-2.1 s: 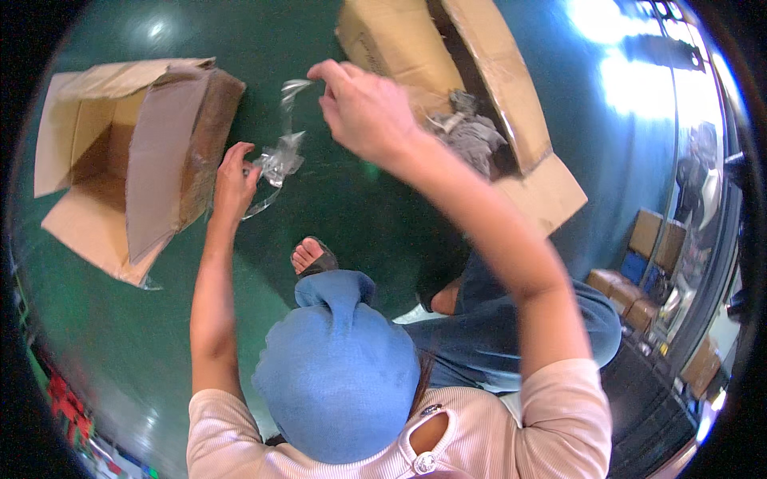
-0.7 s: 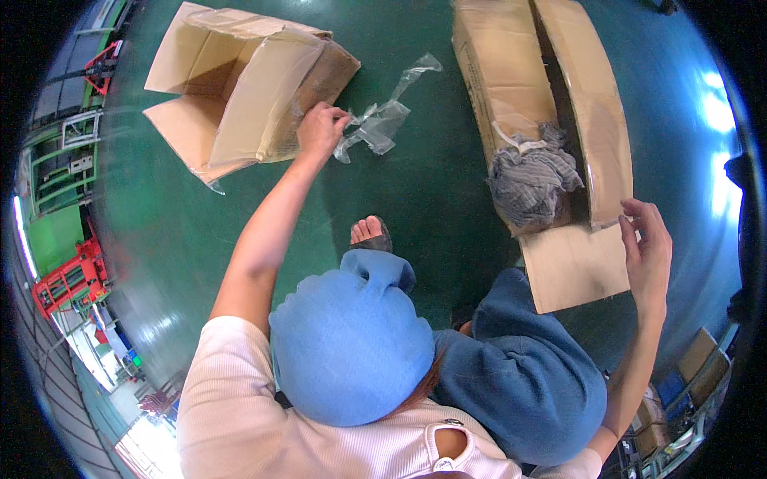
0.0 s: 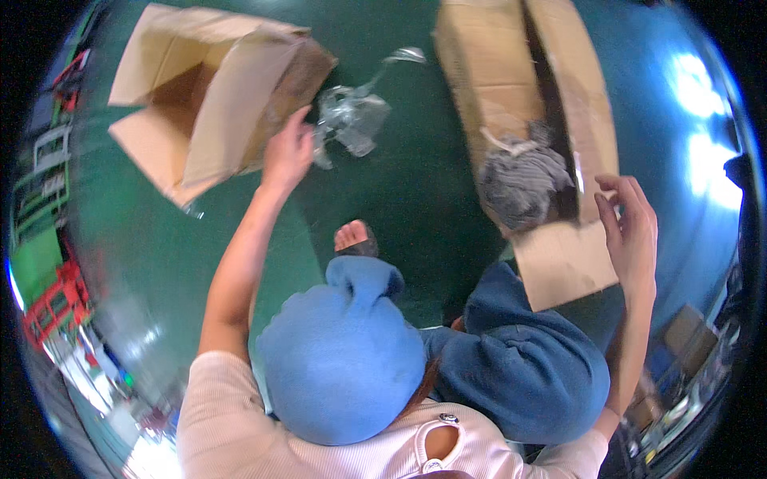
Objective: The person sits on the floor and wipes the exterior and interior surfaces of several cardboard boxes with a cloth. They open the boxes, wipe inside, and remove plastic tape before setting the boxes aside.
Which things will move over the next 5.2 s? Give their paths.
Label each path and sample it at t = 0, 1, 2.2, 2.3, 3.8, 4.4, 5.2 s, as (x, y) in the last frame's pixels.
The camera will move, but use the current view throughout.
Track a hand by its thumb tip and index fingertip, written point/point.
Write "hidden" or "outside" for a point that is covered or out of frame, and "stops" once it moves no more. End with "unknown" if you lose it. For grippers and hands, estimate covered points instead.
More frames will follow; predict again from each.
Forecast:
gray striped cloth: (523, 180) (481, 184) (526, 117) (524, 119) (219, 130) (317, 161) (317, 191)
open cardboard box with wide flaps: (532, 120) (514, 146) (514, 180) (515, 180) (580, 32) (550, 125) hidden
left hand: (309, 134)/(305, 111) (526, 118)/(516, 108) (525, 160)/(533, 132) (519, 166)/(529, 139) (220, 73)/(243, 41) (346, 135)/(354, 94) (313, 166)/(334, 151)
right hand: (605, 200)/(606, 183) (594, 247)/(598, 225) (598, 223)/(599, 212) (597, 224)/(598, 214) (721, 209)/(710, 162) (635, 228)/(620, 199) unknown

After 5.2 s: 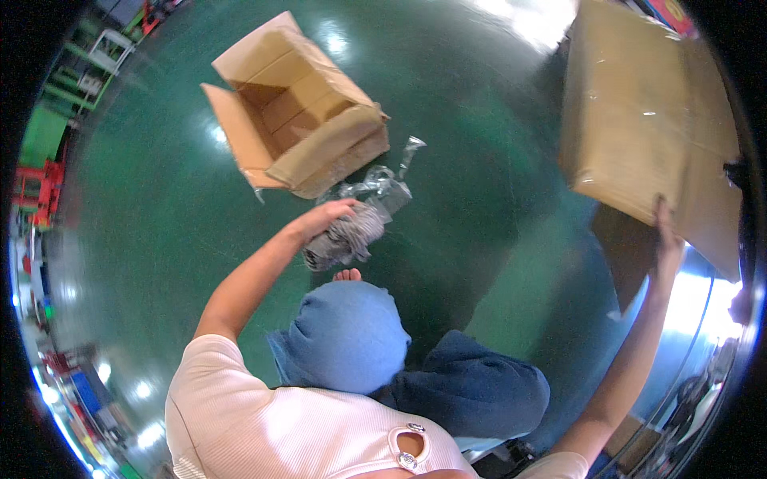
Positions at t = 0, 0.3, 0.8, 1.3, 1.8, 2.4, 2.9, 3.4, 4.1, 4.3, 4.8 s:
gray striped cloth: (345, 235) (339, 249) (344, 248) (371, 238) (396, 268) (378, 241) (420, 216) (386, 119) (389, 232) (426, 225) (553, 284)
open cardboard box with wide flaps: (647, 138) (518, 131) (488, 166) (487, 179) (477, 182) (458, 170) (470, 148) (393, 63) (418, 86) stops
left hand: (353, 215)/(368, 212) (344, 229)/(357, 227) (349, 224)/(364, 215) (387, 230)/(406, 191) (410, 258)/(421, 217) (378, 231)/(403, 199) (426, 211)/(436, 186) (395, 118)/(398, 82) (384, 217)/(402, 206) (421, 207)/(442, 198) (561, 269)/(574, 264)
right hand: (667, 206)/(665, 197) (536, 195)/(532, 184) (498, 245)/(489, 220) (534, 290)/(526, 274) (477, 216)/(495, 196) (475, 220)/(496, 183) (514, 221)/(511, 217) (446, 105)/(447, 106) (489, 252)/(499, 233) (563, 348)/(571, 340) (567, 388)/(572, 380)

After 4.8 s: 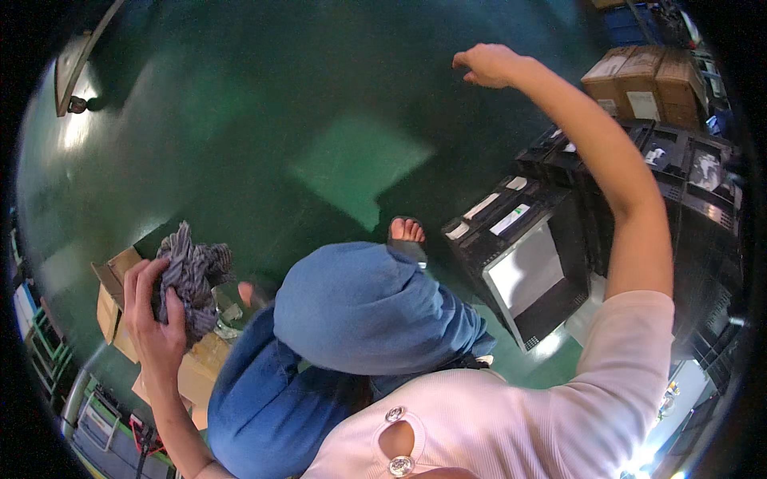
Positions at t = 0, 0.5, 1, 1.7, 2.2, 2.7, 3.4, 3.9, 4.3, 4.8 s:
gray striped cloth: (189, 280) (131, 234) (103, 179) (161, 54) (176, 51) (207, 54) (198, 47) (206, 41) (171, 89) (188, 81)
long narrow taped cardboard box: (678, 86) (678, 86) (678, 86) (693, 83) (683, 51) outside (240, 90) stops
left hand: (165, 297)/(160, 266) (117, 236)/(116, 215) (89, 181)/(91, 156) (143, 46)/(151, 26) (164, 40)/(174, 19) (196, 42)/(208, 19) (174, 36)/(184, 17) (176, 30)/(186, 15) (146, 82)/(151, 65) (159, 72)/(166, 56)
right hand: (468, 79)/(458, 66) (497, 102)/(487, 87) (597, 100)/(598, 91) (689, 90)/(679, 95) (681, 77)/(670, 71) (458, 20)/(455, 32) (592, 77)/(592, 79) (610, 85)/(608, 92) (611, 90)/(609, 97) (606, 90)/(606, 95)

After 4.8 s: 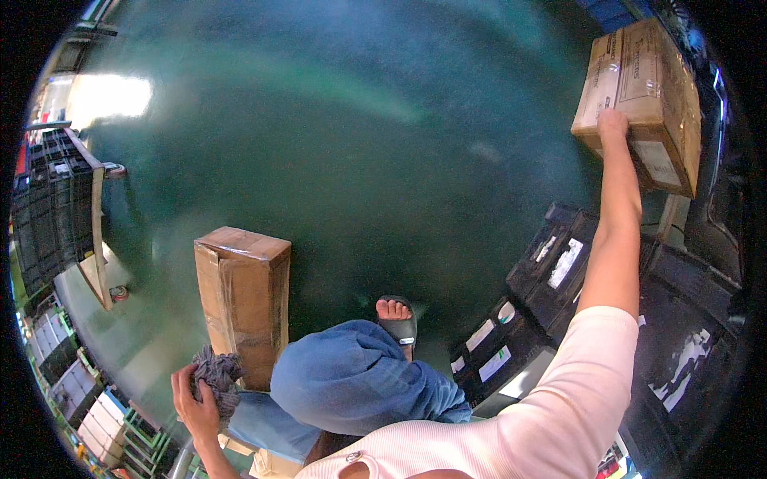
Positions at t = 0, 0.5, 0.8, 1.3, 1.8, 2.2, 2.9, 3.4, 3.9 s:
gray striped cloth: (217, 380) (220, 391) (215, 421) (228, 417) (270, 374) (324, 310) (223, 280) (228, 283) (270, 324)
long narrow taped cardboard box: (244, 302) (244, 302) (244, 302) (244, 302) (244, 302) (250, 303) (276, 328) (279, 329) (285, 328)
large printed cardboard box with white label: (639, 105) (619, 118) (557, 138) (359, 267) (365, 249) stops
left hand: (198, 386)/(191, 370) (204, 398)/(196, 384) (206, 429)/(196, 418) (221, 415)/(215, 407) (215, 366)/(210, 348) (259, 343)/(251, 337) (289, 356)/(282, 341) (290, 355)/(281, 340) (292, 354)/(289, 338)
right hand: (603, 115)/(605, 119) (549, 95)/(549, 91) (462, 106)/(464, 98) (359, 234)/(368, 224) (247, 367)/(244, 342) (308, 295)/(305, 270) (233, 277)/(213, 273) (213, 272)/(201, 264) (292, 333)/(267, 331)

